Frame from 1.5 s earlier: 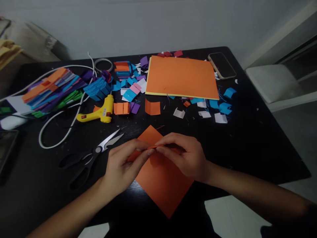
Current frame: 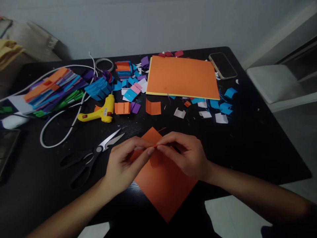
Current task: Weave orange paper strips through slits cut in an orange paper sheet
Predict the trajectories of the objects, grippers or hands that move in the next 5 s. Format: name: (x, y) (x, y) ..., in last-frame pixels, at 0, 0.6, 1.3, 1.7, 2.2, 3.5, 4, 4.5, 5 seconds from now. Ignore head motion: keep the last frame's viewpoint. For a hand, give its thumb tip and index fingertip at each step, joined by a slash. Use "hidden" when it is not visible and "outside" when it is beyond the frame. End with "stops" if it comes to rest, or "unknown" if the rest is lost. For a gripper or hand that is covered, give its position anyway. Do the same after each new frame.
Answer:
left hand: (151, 148)/(153, 149) (151, 149)/(153, 151) (147, 147)/(150, 148) (146, 143)/(147, 144) (147, 142)/(148, 144) (151, 151)/(152, 149) (153, 150)/(153, 151) (153, 148)/(152, 153) (150, 146)/(152, 146)
right hand: (158, 148)/(157, 148) (157, 150)/(156, 150) (159, 146)/(158, 146) (163, 142)/(156, 139) (161, 149)/(155, 143) (156, 151)/(154, 141) (157, 151)/(156, 141) (157, 150)/(155, 141) (157, 145)/(157, 145)

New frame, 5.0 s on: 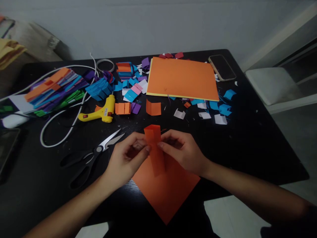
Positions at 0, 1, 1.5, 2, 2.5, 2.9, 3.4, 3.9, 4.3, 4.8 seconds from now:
folded orange paper strip: (156, 149) (154, 156) (154, 157) (154, 153) (152, 151) (150, 155) (149, 155) (154, 154) (157, 152) (156, 154)
left hand: (150, 146)/(152, 146) (151, 146)/(151, 149) (151, 149)/(152, 151) (148, 143)/(150, 147) (148, 141)/(154, 140) (152, 148)/(156, 148) (153, 143)/(149, 151) (149, 143)/(148, 154) (149, 145)/(153, 135) (151, 147)/(154, 137)
right hand: (157, 145)/(157, 145) (156, 152)/(158, 142) (157, 148)/(155, 149) (160, 143)/(156, 143) (157, 150)/(155, 137) (157, 146)/(156, 133) (156, 147)/(157, 137) (158, 143)/(156, 138) (159, 148)/(155, 136) (159, 147)/(154, 139)

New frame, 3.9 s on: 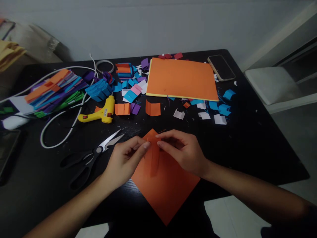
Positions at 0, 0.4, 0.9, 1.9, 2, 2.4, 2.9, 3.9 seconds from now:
folded orange paper strip: (154, 155) (156, 152) (156, 155) (154, 166) (154, 168) (158, 172) (161, 168) (161, 165)
left hand: (149, 144)/(148, 154) (149, 146)/(152, 136) (151, 147)/(153, 138) (148, 152)/(157, 148) (147, 156)/(163, 154) (148, 157)/(156, 153) (150, 156)/(156, 152) (147, 153)/(153, 148)
right hand: (157, 144)/(156, 139) (159, 148)/(154, 136) (158, 148)/(154, 139) (157, 150)/(155, 144) (156, 152)/(155, 143) (155, 156)/(153, 147) (155, 156)/(155, 148) (156, 149)/(155, 145)

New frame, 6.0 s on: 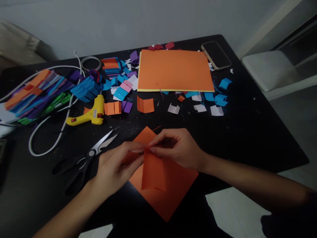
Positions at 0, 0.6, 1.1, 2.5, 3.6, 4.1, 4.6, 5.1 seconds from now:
left hand: (145, 155)/(145, 150) (144, 154)/(147, 148) (144, 155)/(150, 149) (147, 148)/(148, 148) (148, 149)/(147, 151) (147, 148)/(145, 151) stops
right hand: (148, 156)/(150, 147) (149, 153)/(150, 147) (149, 152)/(150, 146) (153, 146)/(146, 145) (151, 148)/(149, 147) (149, 153)/(147, 147) stops

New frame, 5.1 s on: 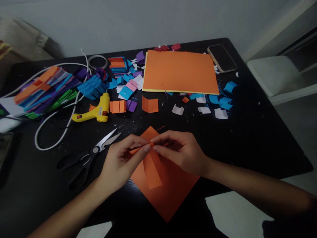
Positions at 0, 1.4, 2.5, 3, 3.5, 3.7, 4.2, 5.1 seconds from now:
folded orange paper strip: (152, 164) (151, 166) (150, 165) (151, 166) (151, 168) (150, 167) (144, 162) (160, 159)
left hand: (150, 146)/(151, 148) (150, 147)/(150, 150) (148, 148)/(150, 152) (148, 149)/(150, 153) (148, 150)/(150, 154) (148, 148)/(150, 152) (144, 142)/(148, 147) (147, 152)/(150, 148)
right hand: (153, 150)/(150, 144) (154, 149)/(149, 146) (152, 153)/(151, 147) (154, 151)/(151, 150) (157, 148)/(154, 151) (153, 153)/(151, 148) (154, 155)/(150, 143) (156, 144)/(157, 142)

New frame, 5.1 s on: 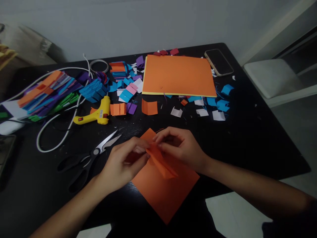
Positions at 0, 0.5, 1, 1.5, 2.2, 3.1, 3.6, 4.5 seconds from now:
folded orange paper strip: (159, 161) (150, 164) (155, 164) (159, 163) (157, 170) (151, 175) (151, 179) (146, 177)
left hand: (146, 154)/(150, 149) (146, 155)/(147, 150) (148, 158)/(149, 154) (145, 158)/(147, 158) (145, 151)/(143, 161) (146, 154)/(148, 153) stops
right hand: (155, 146)/(156, 144) (163, 157)/(150, 159) (157, 161)/(151, 162) (159, 166)/(161, 166) (165, 163)/(158, 172) (154, 149)/(149, 148) (151, 154)/(148, 149) (151, 153)/(149, 149)

